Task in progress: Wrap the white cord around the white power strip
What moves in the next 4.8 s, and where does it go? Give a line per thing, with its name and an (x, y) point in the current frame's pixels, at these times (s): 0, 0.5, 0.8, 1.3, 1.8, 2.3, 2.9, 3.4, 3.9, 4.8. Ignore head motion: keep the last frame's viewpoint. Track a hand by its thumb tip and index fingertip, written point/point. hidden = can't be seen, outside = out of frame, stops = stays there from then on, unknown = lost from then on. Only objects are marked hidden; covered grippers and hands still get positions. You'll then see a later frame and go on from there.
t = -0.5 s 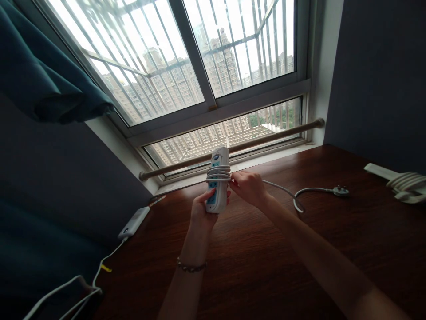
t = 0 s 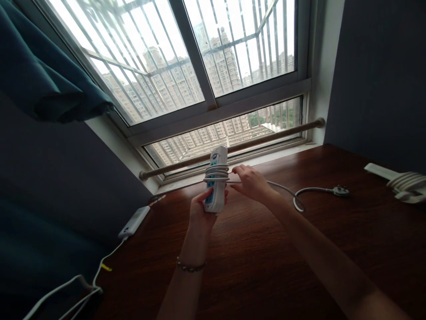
white power strip with blue sockets and attached cord: (216, 179) (216, 177) (210, 173) (239, 189) (255, 211) (269, 227) (225, 171) (204, 177) (232, 186) (255, 206)
right hand: (232, 185)/(233, 175) (238, 185)/(240, 187) (252, 187)/(254, 185) (239, 189)/(246, 191) (239, 205)/(244, 189) (241, 205)/(235, 198) (229, 182)/(232, 190) (244, 174)/(249, 176) (238, 181)/(243, 183) (249, 203)/(249, 193)

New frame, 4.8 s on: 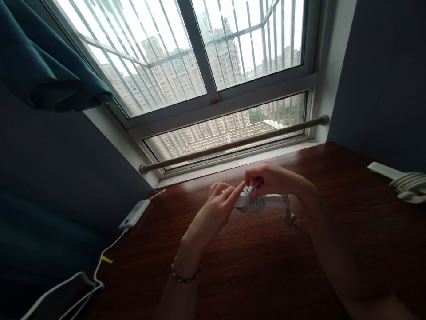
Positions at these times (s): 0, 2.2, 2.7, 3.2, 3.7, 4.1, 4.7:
white power strip with blue sockets and attached cord: (258, 201) (213, 172) (221, 173) (238, 163) (235, 167) (253, 189) (225, 166)
left hand: (234, 204)/(247, 183) (216, 181)/(216, 180) unknown
right hand: (252, 198)/(252, 188) (252, 202)/(232, 185) (230, 191)/(232, 191) (217, 202)/(228, 204) (237, 172)/(249, 170) (235, 174)/(250, 173) (229, 190)/(235, 188)

